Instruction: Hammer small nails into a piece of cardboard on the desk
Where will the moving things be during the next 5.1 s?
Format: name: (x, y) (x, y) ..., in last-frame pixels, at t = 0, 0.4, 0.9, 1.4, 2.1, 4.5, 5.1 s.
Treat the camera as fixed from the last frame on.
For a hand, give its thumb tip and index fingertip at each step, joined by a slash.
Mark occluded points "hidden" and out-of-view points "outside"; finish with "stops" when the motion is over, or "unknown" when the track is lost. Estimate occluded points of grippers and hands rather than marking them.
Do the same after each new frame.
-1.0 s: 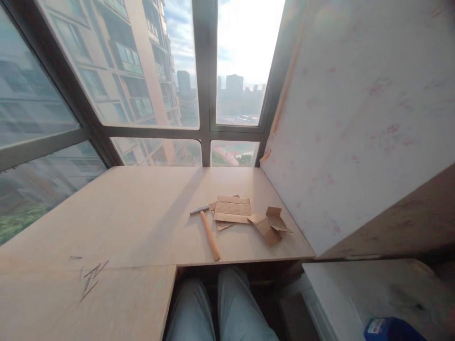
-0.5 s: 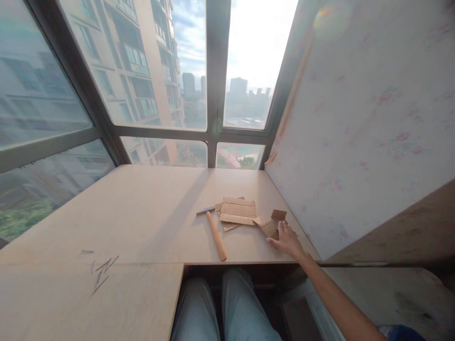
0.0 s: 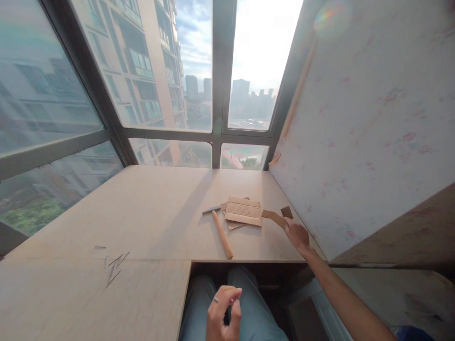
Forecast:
small folded cardboard strip: (279, 219) (217, 220) (103, 277) (83, 285) (118, 268) (83, 288) (73, 282)
flat perforated cardboard piece: (244, 211) (244, 211) hidden hidden (196, 206) (139, 259) (139, 259)
folded perforated cardboard piece: (232, 222) (232, 222) (232, 222) (210, 219) (166, 213) hidden hidden
left hand: (238, 300)/(242, 298) (217, 233)/(212, 229) (105, 283)/(79, 296) (127, 272)/(102, 277) (98, 283)/(91, 280) (87, 297)/(62, 309) (91, 277)/(77, 278)
right hand: (287, 225)/(282, 221) (232, 221)/(230, 216) unknown

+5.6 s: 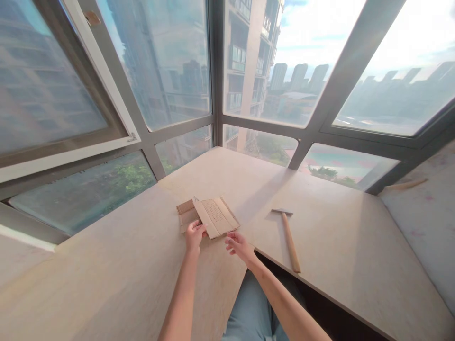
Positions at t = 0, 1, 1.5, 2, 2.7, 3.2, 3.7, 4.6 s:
small folded cardboard strip: (188, 215) (188, 215) (188, 215) (188, 215) (189, 214) (177, 223) stops
flat perforated cardboard piece: (217, 217) (308, 230) (319, 246) (323, 247) (323, 251) stops
folded perforated cardboard piece: hidden (218, 214) (218, 214) (218, 214) (218, 214) (218, 214) (216, 212) (230, 210)
left hand: (205, 224)/(199, 222) (226, 242)/(220, 240) (217, 236)/(211, 234) unknown
right hand: (224, 238)/(227, 237) (335, 245)/(333, 248) (355, 259)/(355, 261) (318, 259)/(315, 255) (305, 268)/(305, 258) (251, 259)/(246, 248) (216, 240)/(210, 225) (222, 224)/(221, 213)

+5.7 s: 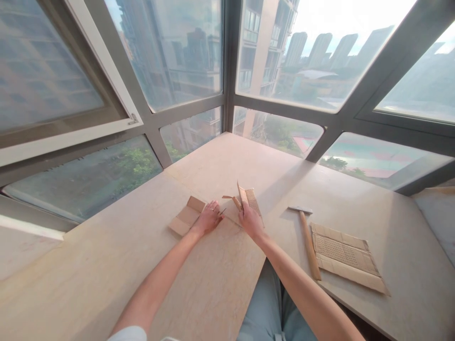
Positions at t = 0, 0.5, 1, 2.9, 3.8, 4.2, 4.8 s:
folded perforated cardboard piece: (247, 204) (238, 208) (236, 210) (238, 204) stops
bunch of small metal nails: (220, 213) (218, 232) (219, 242) (214, 241) stops
left hand: (223, 216)/(221, 205) (221, 233)/(224, 227) (220, 244)/(218, 232) (205, 251)/(202, 243) (204, 252)/(205, 245) (202, 252)/(203, 245) (205, 250)/(206, 246)
right hand: (242, 211)/(240, 206) (228, 218)/(229, 217) (231, 233)/(228, 224) unknown

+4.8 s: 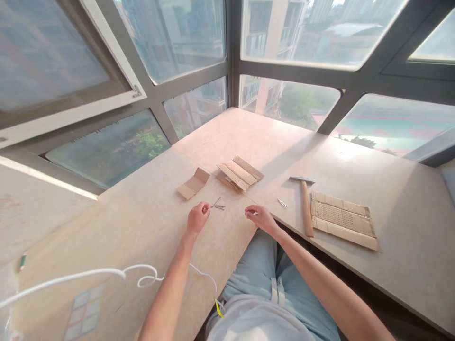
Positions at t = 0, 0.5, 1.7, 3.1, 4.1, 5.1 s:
bunch of small metal nails: (218, 206) (217, 206) (241, 202) (282, 193) stops
left hand: (207, 210)/(209, 207) (204, 213)/(206, 213) (217, 213)/(217, 213) (233, 191)/(234, 190) (212, 196)/(213, 197) (281, 203)/(278, 207)
right hand: (247, 213)/(245, 213) (222, 209)/(223, 211) (243, 207)/(243, 207) (286, 199)/(286, 201) (304, 217)/(301, 220) (341, 249)/(341, 236)

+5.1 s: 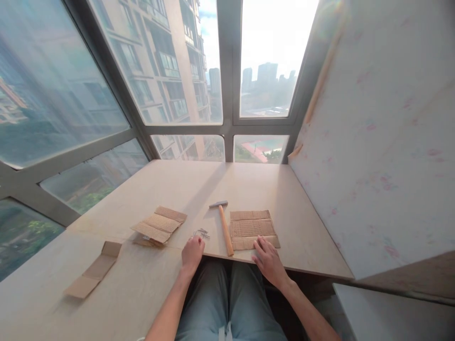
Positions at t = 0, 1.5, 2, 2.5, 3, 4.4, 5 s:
wooden-handled hammer: (225, 227) (225, 227) (225, 227) (225, 227) (225, 227) (242, 236) (286, 244)
small metal nail: hidden hidden hidden hidden hidden (200, 225) (245, 222)
left hand: (201, 239)/(201, 243) (206, 227)/(207, 223) (204, 228)/(205, 223) (205, 229)/(204, 226) (201, 229)/(198, 224) (204, 224)/(204, 227) (248, 222)/(247, 222)

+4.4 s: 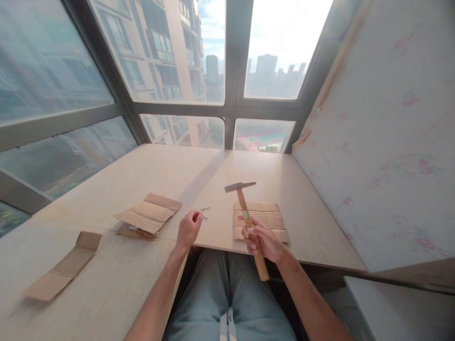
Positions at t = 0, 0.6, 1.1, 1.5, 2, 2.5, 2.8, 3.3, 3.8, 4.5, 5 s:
flat perforated cardboard piece: (262, 222) (262, 222) (257, 220) (255, 215) (252, 213) stops
wooden-handled hammer: (250, 227) (298, 237) (289, 221) (282, 215) (278, 219) (272, 226) (274, 226) (267, 220) (256, 206) (254, 207) (253, 208)
small metal nail: (198, 215) (250, 212) (242, 208) (235, 206) (232, 214) (236, 198) stops
left hand: (203, 214)/(202, 217) (254, 212)/(251, 213) (245, 209)/(244, 210) (238, 207)/(236, 210) (233, 215)/(234, 216) (239, 198)/(239, 199) (238, 197)/(239, 199) (236, 200)/(239, 201) (237, 201)/(240, 202) (237, 201)/(239, 203) (238, 200)/(238, 205)
right hand: (250, 228)/(244, 223) (291, 231)/(291, 233) (281, 216)/(279, 218) (273, 211)/(272, 211) (269, 214)/(268, 215) (263, 219)/(262, 220) (264, 218)/(262, 219) (258, 213)/(258, 217) (255, 210)/(254, 215) (254, 214)/(254, 217) (254, 216)/(254, 220)

